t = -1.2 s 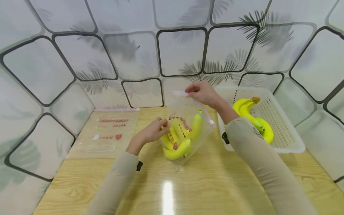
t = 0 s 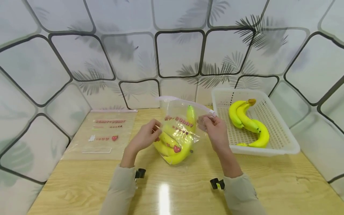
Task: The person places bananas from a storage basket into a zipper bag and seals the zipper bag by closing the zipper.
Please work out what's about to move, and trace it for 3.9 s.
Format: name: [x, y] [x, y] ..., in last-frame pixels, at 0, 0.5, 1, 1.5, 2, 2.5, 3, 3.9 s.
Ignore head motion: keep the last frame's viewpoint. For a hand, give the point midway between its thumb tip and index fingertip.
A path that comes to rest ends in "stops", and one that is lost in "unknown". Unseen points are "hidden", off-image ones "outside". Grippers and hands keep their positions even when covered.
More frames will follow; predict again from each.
left hand: [162, 129] [157, 116] [148, 112] [149, 111] [157, 114] [149, 113] [146, 112] [201, 104]
right hand: [202, 118] [205, 113] [210, 108] [210, 108] [205, 113] [214, 109] [214, 109] [208, 110]

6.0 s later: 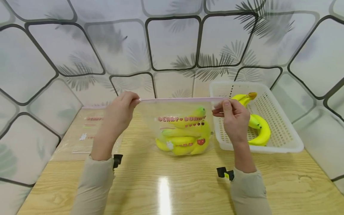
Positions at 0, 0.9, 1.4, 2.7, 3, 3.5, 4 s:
clear zipper bag filled with bananas: [182, 128] [176, 122] [172, 123] [170, 118] stops
left hand: [141, 102] [151, 112] [158, 116] [175, 129] [173, 127] [128, 122] [92, 133]
right hand: [219, 102] [204, 105] [186, 127] [181, 129] [182, 126] [182, 127] [140, 143]

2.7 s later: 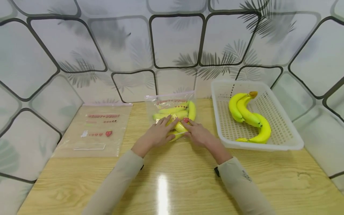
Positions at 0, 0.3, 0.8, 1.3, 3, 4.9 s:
clear zipper bag with red print: [96, 129] [96, 129] [96, 129] [95, 129] [98, 139] hidden
left hand: [177, 127] [175, 125] [130, 120] [94, 131] unknown
right hand: [183, 127] [184, 124] [184, 125] [143, 140] [123, 154] [136, 147]

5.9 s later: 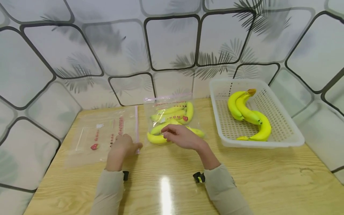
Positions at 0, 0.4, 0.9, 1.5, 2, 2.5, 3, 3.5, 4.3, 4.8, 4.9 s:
clear zipper bag with red print: [104, 134] [105, 134] [104, 133] [110, 123] [139, 122] [146, 121] [149, 120] [154, 111] [150, 124] [155, 122] [155, 121]
left hand: [135, 145] [132, 148] [131, 140] [131, 126] [155, 130] [161, 132] [156, 124] [162, 119] [161, 116] [158, 116] [158, 115]
right hand: [162, 134] [163, 134] [164, 134] [162, 136] [163, 133] [170, 131] [174, 132] [188, 125] [185, 123] [190, 124] [191, 124]

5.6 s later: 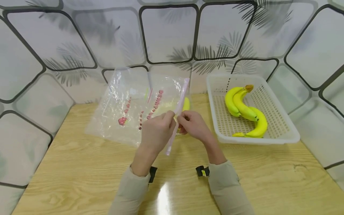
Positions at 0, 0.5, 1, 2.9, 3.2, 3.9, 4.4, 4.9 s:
clear zipper bag with red print: [140, 110] [146, 120] [150, 121] [142, 131] [142, 132] [141, 132] [140, 131] [139, 130]
left hand: [169, 118] [161, 112] [160, 112] [163, 118] [164, 118] [163, 118] [161, 117] [160, 116]
right hand: [179, 122] [180, 116] [218, 108] [246, 114] [237, 116] [240, 119] [245, 118] [240, 121]

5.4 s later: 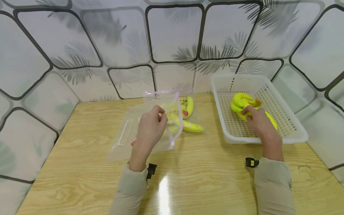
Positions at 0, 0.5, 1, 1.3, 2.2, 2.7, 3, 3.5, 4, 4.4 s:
clear zipper bag with red print: [145, 127] [145, 127] [144, 127] [145, 127] [147, 132] [140, 131] [138, 131] [132, 129] [146, 127] [153, 129]
bunch of yellow bananas: [243, 105] [239, 89] [219, 97] [205, 118] [186, 121] [181, 118] [182, 122] [180, 125] [180, 131] [177, 124]
left hand: [164, 115] [163, 114] [163, 114] [164, 114] [169, 115] [169, 112] [170, 113] [172, 115] stops
right hand: [244, 116] [247, 106] [238, 117] [234, 131] [205, 133] [198, 132] [201, 136] [197, 137] [199, 139] [188, 136]

